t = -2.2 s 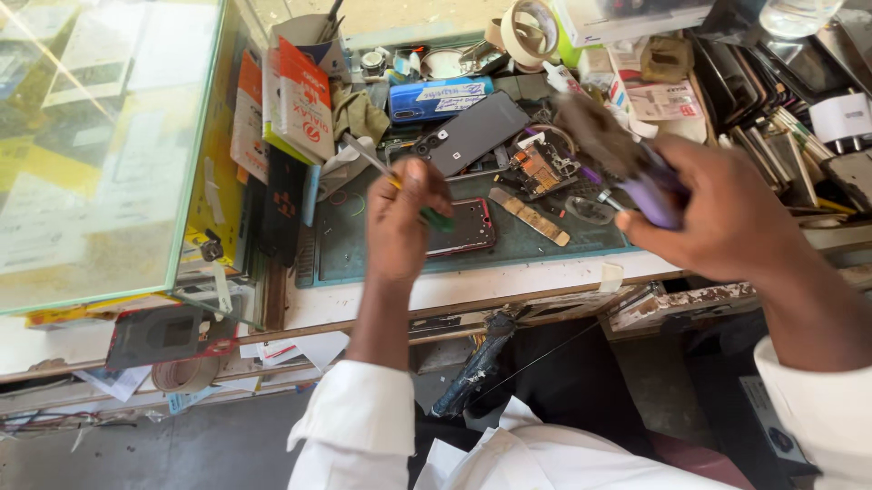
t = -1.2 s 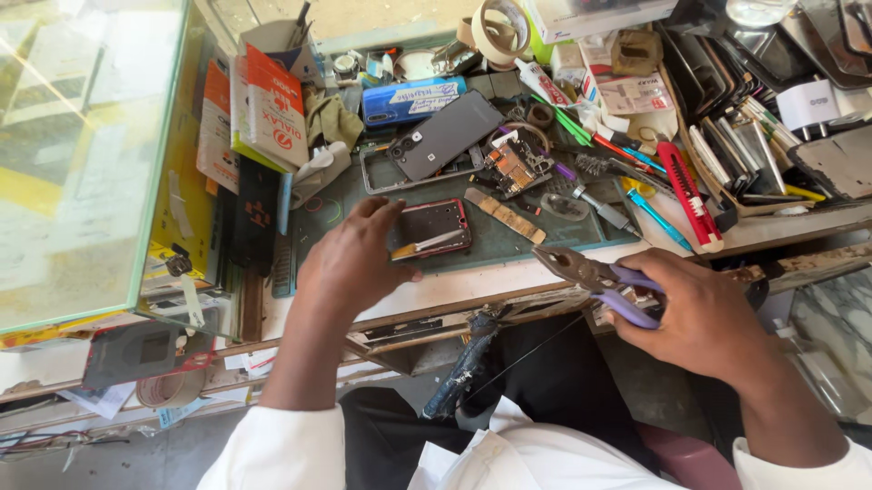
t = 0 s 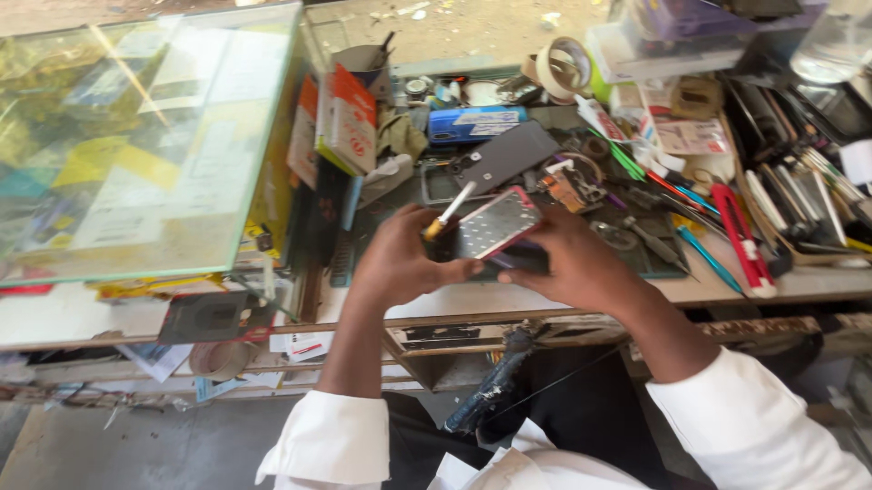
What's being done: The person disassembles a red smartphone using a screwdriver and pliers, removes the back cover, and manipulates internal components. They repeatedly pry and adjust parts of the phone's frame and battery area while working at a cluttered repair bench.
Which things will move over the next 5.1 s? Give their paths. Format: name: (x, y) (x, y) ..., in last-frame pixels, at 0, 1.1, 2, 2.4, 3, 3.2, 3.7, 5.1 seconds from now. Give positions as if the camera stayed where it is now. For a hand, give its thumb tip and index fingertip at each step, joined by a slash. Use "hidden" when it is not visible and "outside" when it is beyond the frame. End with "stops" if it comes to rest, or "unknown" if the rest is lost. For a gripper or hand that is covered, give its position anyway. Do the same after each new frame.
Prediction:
red smartphone frame: (493, 226) (569, 264) (502, 272) (488, 287) (479, 299) (462, 288) (449, 261) (467, 239)
green-handled screwdriver: (432, 230) (410, 239) stops
left hand: (479, 270)/(445, 225) (427, 235)/(418, 210) (484, 317)/(463, 274) (513, 351)/(481, 296) (525, 398)/(481, 304) (512, 372)/(460, 289) (495, 327)/(443, 263) (475, 319)/(467, 279)
right hand: (507, 281)/(503, 232) (593, 300)/(606, 221) (537, 257)/(520, 239) (498, 287)/(497, 232) (494, 301)/(477, 268) (477, 293)/(455, 267) (473, 272)/(448, 254) (473, 322)/(481, 227)

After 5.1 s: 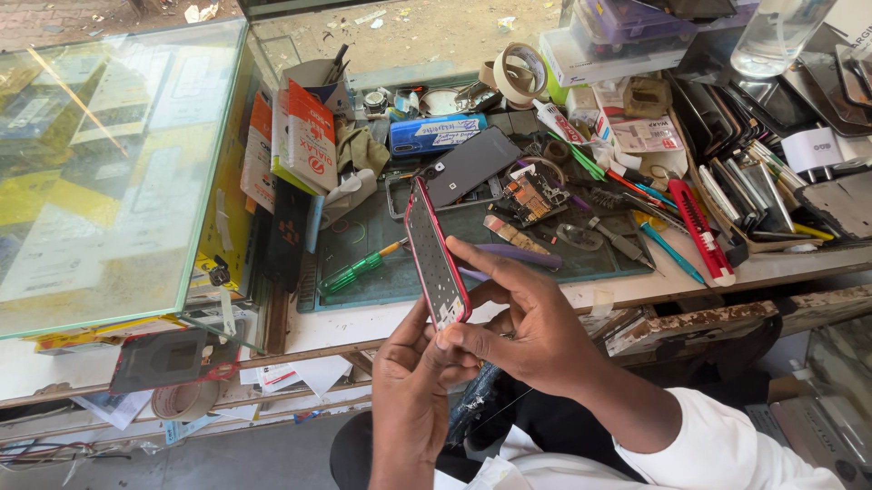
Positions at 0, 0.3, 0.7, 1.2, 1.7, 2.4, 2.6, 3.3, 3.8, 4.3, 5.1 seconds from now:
red smartphone frame: (435, 255) (442, 257) (438, 265) (444, 264) (445, 264) (473, 287) (462, 285) (453, 280) (492, 277) (449, 301) (454, 294)
left hand: (451, 334)/(440, 292) (465, 332)/(462, 295) (471, 334)/(481, 307) (472, 334)/(484, 307) (474, 335)/(485, 306) (467, 322)/(427, 257) (479, 324)/(427, 254) (468, 319)/(435, 259) (434, 298)/(403, 256) (415, 257)/(403, 222) (424, 255)/(414, 222)
right hand: (448, 339)/(448, 241) (460, 335)/(455, 248) (467, 331)/(455, 259) (463, 334)/(454, 257) (467, 338)/(461, 259) (487, 311)/(488, 287) (475, 326)/(479, 299) (464, 331)/(465, 288) (498, 308)/(499, 279) (465, 354)/(464, 301) (465, 349)/(469, 316)

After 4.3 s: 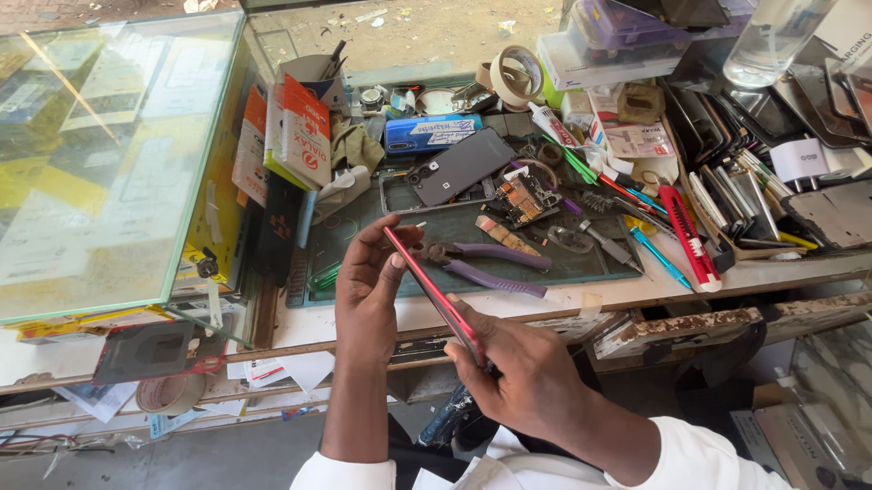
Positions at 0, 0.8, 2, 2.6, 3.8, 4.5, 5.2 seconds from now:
red smartphone frame: (439, 299) (444, 293) (467, 308) (468, 325) (470, 328) (453, 333) (397, 295)
purple-handled pliers: (476, 263) (476, 263) (476, 263) (476, 263) (476, 263) (476, 263) (535, 236)
left hand: (406, 255)/(395, 219) (416, 253)/(406, 220) (442, 320)/(433, 306) (416, 330)/(415, 283) (442, 335)/(431, 292) (416, 349)/(415, 322) (361, 302)/(357, 278)
right hand: (453, 352)/(453, 300) (453, 348)/(458, 315) (501, 313)/(503, 301) (499, 358)/(506, 336) (489, 333)/(493, 298) (486, 326)/(483, 308) (553, 282)/(546, 214)

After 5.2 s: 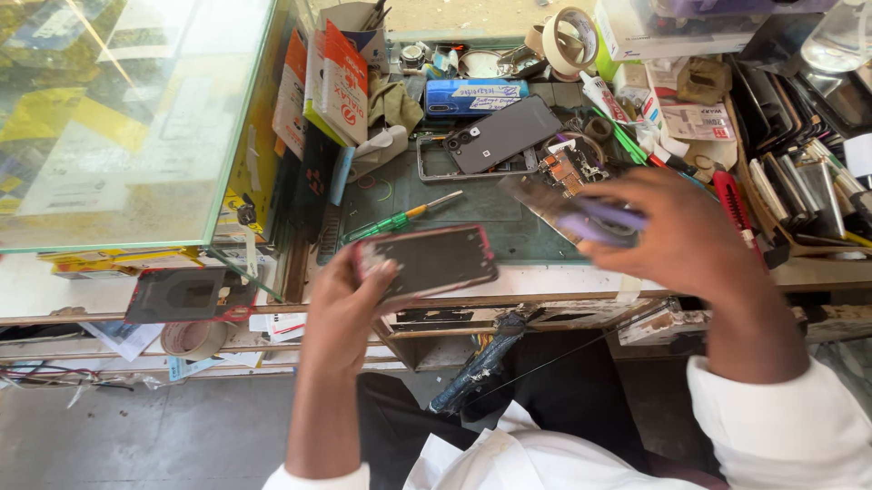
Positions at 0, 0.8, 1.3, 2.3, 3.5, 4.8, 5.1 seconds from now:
red smartphone frame: (426, 263) (467, 230) stops
green-handled screwdriver: (402, 218) (403, 199) (367, 215) (367, 215) (395, 203) (436, 177) (440, 179)
purple-handled pliers: (575, 214) (626, 248) (637, 254) (638, 257) (628, 257) stops
left hand: (390, 266)/(386, 242) (411, 209)/(401, 188) (465, 261)/(457, 196) (451, 256)/(452, 195) (387, 223)/(389, 181) (433, 200)/(439, 164) (440, 201)/(444, 173)
right hand: (589, 263)/(588, 192) (625, 291)/(635, 236) (635, 298)/(647, 244) (636, 301)/(648, 246) (630, 302)/(643, 249) stops

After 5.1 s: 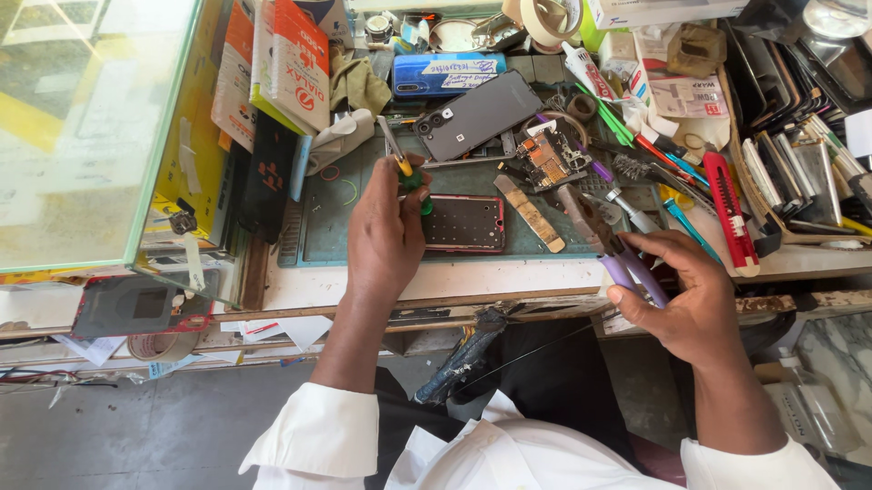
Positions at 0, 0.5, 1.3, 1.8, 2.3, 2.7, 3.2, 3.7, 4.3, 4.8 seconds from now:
green-handled screwdriver: (407, 170) (424, 169) (429, 160) (433, 164) (435, 164) (435, 165) (432, 168) (444, 188) (465, 199) (466, 199)
purple-handled pliers: (610, 249) (667, 130) (540, 81) (487, 104) (500, 58) (475, 111) (465, 104) (542, 78) (509, 142) (496, 154)
left hand: (411, 192)/(413, 163) (424, 192)/(423, 160) (428, 186)/(429, 147) (430, 189)/(434, 150) (431, 190)/(434, 155) (429, 190)/(431, 159) (426, 192)/(432, 156) (451, 210)/(454, 182) (457, 223)/(462, 195) (456, 226)/(460, 189)
right hand: (615, 294)/(627, 239) (638, 217)/(606, 107) (588, 140)/(541, 148) (529, 151)/(521, 80) (531, 132)/(513, 72) (540, 154)/(528, 114) (529, 170)/(517, 115) (573, 158)/(589, 110) (569, 196)/(560, 152) (555, 192)/(546, 145)

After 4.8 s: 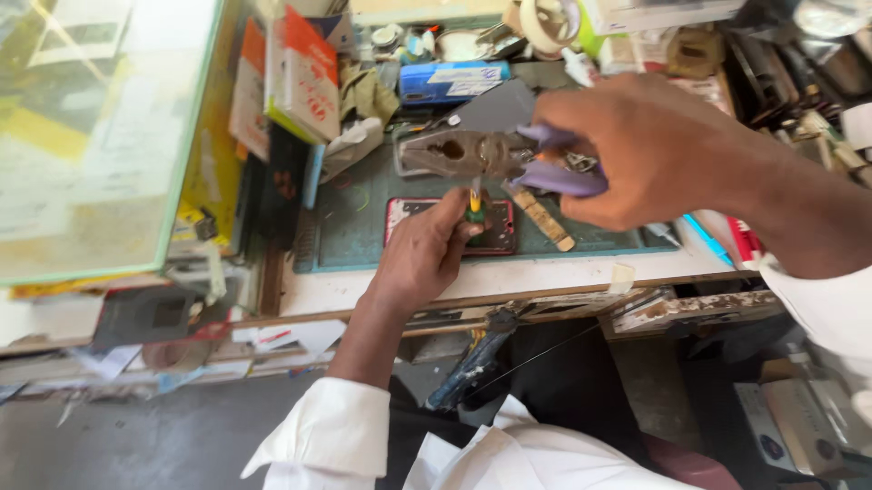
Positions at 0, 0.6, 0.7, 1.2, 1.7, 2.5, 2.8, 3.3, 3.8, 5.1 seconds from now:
green-handled screwdriver: (476, 201) (452, 190) (460, 191) (484, 206) (487, 208) (477, 199) (491, 203) (497, 207) (462, 189) (502, 215)
purple-handled pliers: (505, 157) (566, 100) (572, 106) (590, 97) (553, 120) (548, 126) (578, 94) (538, 155) (629, 73) (525, 170)
left hand: (466, 229)/(469, 193) (469, 214)/(469, 185) (475, 217)/(473, 189) (485, 230)/(484, 196) (484, 233)/(481, 198) (483, 228)/(479, 201) (492, 230)/(486, 200) (494, 232)/(490, 195) (485, 212)/(474, 186) (494, 237)/(497, 200)
right hand: (564, 191)/(555, 145) (615, 175)/(620, 123) (616, 180)/(610, 119) (596, 172)/(608, 113) (574, 178)/(560, 111) (591, 184)/(599, 118) (618, 158)/(634, 96) (597, 205)/(603, 156) (636, 163)/(643, 103) (578, 219)/(575, 165)

